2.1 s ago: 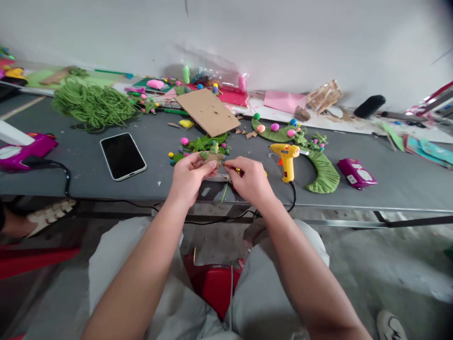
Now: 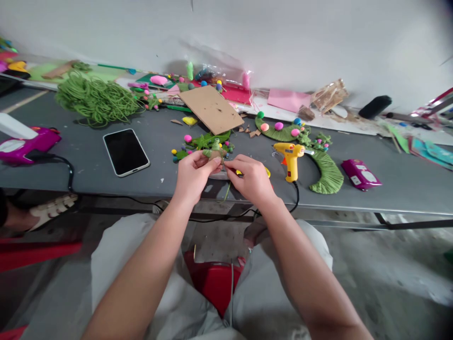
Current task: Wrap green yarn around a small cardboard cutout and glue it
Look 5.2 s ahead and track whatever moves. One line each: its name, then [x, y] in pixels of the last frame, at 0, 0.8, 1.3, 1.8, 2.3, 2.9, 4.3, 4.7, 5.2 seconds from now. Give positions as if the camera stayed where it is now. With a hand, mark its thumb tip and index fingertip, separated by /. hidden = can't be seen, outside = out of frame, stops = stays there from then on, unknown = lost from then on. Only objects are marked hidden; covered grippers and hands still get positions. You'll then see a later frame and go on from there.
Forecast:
small cardboard star wrapped in green yarn: [216, 154] [227, 167] [230, 168] [228, 165] [223, 159] [222, 159] [221, 157] [221, 158] [226, 166]
left hand: [224, 159]/[218, 156] [226, 170]/[226, 162] [234, 175]/[230, 165] [234, 174]/[232, 165] [231, 166]/[226, 164] [224, 161]/[223, 161] [227, 161]/[224, 162] [224, 161]/[219, 162] [228, 170]/[225, 168]
right hand: [230, 169]/[222, 171] [233, 161]/[237, 168] [241, 161]/[240, 168] [238, 163]/[235, 169] [232, 170]/[227, 177] [235, 171]/[228, 179] [232, 173]/[226, 174] [233, 170]/[224, 173] [237, 162]/[236, 165]

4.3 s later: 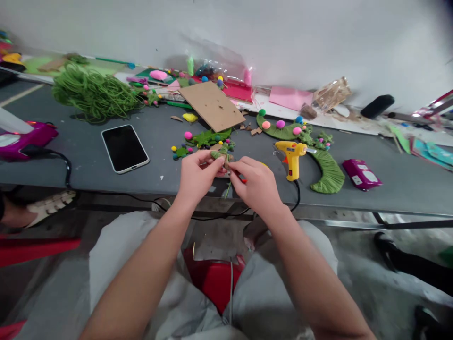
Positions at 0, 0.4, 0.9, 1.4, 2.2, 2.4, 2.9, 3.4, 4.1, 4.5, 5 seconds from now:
small cardboard star wrapped in green yarn: [222, 155] [222, 155] [227, 164] [219, 156] [226, 160] [223, 158] [219, 153] [227, 162] [219, 154] [221, 154] [223, 159]
right hand: [233, 171]/[227, 172] [234, 168]/[225, 171] [238, 160]/[237, 163] [231, 168]/[228, 172] [240, 160]/[234, 161] [239, 163]/[233, 164] [232, 168]/[224, 170] [239, 161]/[234, 161] [231, 169]/[225, 174] [231, 166]/[224, 170] [239, 162]/[236, 165]

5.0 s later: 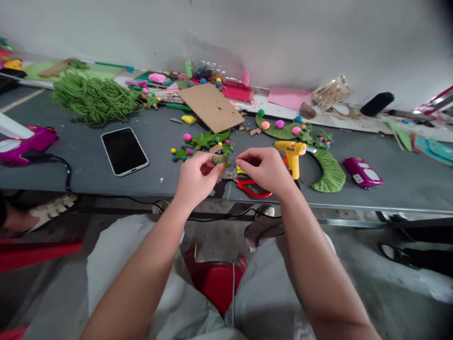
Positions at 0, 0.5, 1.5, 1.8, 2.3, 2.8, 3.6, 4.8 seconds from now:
small cardboard star wrapped in green yarn: [222, 160] [218, 154] [214, 155] [212, 153] [212, 151] [231, 174] [216, 158] [230, 169]
left hand: [226, 167]/[223, 165] [222, 158]/[218, 160] [220, 157]/[217, 158] [218, 155]/[214, 152] [217, 155]/[213, 153] [233, 176]/[231, 174] [223, 163]/[220, 164] [231, 175]/[229, 173]
right hand: [238, 163]/[236, 166] [230, 168]/[223, 172] [237, 171]/[236, 176] [234, 173]/[232, 179] [232, 173]/[232, 179] [238, 164]/[235, 170] [231, 173]/[228, 181] [243, 167]/[243, 173]

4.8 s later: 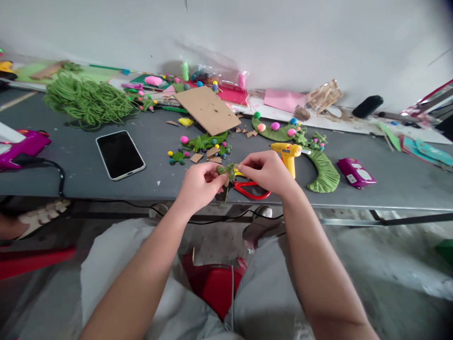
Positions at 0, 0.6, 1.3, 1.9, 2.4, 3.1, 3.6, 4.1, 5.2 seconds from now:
small cardboard star wrapped in green yarn: [227, 172] [211, 157] [207, 152] [215, 158] [226, 173] [222, 163] [217, 159] [224, 168] [222, 165]
left hand: [228, 177]/[226, 176] [217, 160]/[214, 159] [212, 156]/[209, 156] [218, 162]/[216, 164] [226, 177]/[225, 174] [221, 169]/[221, 166] [221, 163]/[218, 159] [227, 175]/[225, 168] [224, 172]/[224, 166]
right hand: [240, 169]/[240, 175] [227, 178]/[221, 182] [226, 183]/[224, 188] [231, 183]/[228, 189] [245, 164]/[246, 170] [232, 172]/[229, 177] [229, 175]/[225, 181] [238, 168]/[234, 172] [233, 172]/[232, 178]

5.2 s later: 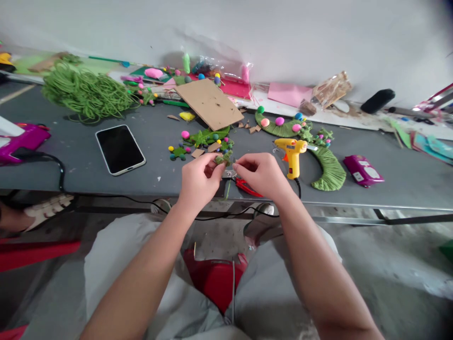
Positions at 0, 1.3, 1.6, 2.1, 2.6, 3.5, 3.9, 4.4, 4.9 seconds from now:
small cardboard star wrapped in green yarn: [224, 161] [217, 153] [214, 151] [225, 165] [220, 156] [228, 164] [224, 157] [231, 167] [226, 161]
left hand: [226, 168]/[226, 162] [220, 157]/[216, 155] [216, 155]/[213, 155] [228, 169]/[225, 163] [226, 160]/[221, 157] [232, 170]/[230, 163] [227, 160]/[223, 158] [232, 172]/[232, 166] [230, 166]/[229, 163]
right hand: [236, 168]/[234, 174] [226, 167]/[221, 159] [231, 163]/[230, 170] [242, 152]/[244, 163] [231, 167]/[227, 169] [239, 161]/[244, 170] [233, 169]/[229, 173] [240, 169]/[238, 171] [239, 173]/[235, 179]

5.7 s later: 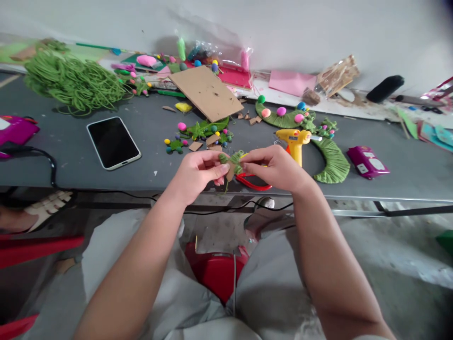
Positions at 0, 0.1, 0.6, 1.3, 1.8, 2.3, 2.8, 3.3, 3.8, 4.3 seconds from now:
small cardboard star wrapped in green yarn: [231, 163] [229, 159] [229, 158] [221, 148] [217, 146] [226, 155] [218, 148] [223, 155] [216, 147] [225, 159]
left hand: [232, 169]/[231, 163] [230, 165]/[228, 159] [231, 165]/[229, 156] [222, 155]/[221, 151] [219, 152]/[218, 149] [229, 162]/[227, 157] [223, 153]/[219, 150] [226, 161]/[223, 157] [219, 151]/[216, 147] [228, 164]/[224, 159]
right hand: [245, 166]/[238, 170] [243, 168]/[238, 173] [235, 171]/[234, 179] [229, 174]/[226, 174] [231, 159]/[230, 168] [234, 150]/[238, 161] [228, 162]/[226, 168] [236, 153]/[236, 160] [226, 162]/[225, 170] [239, 160]/[235, 162]

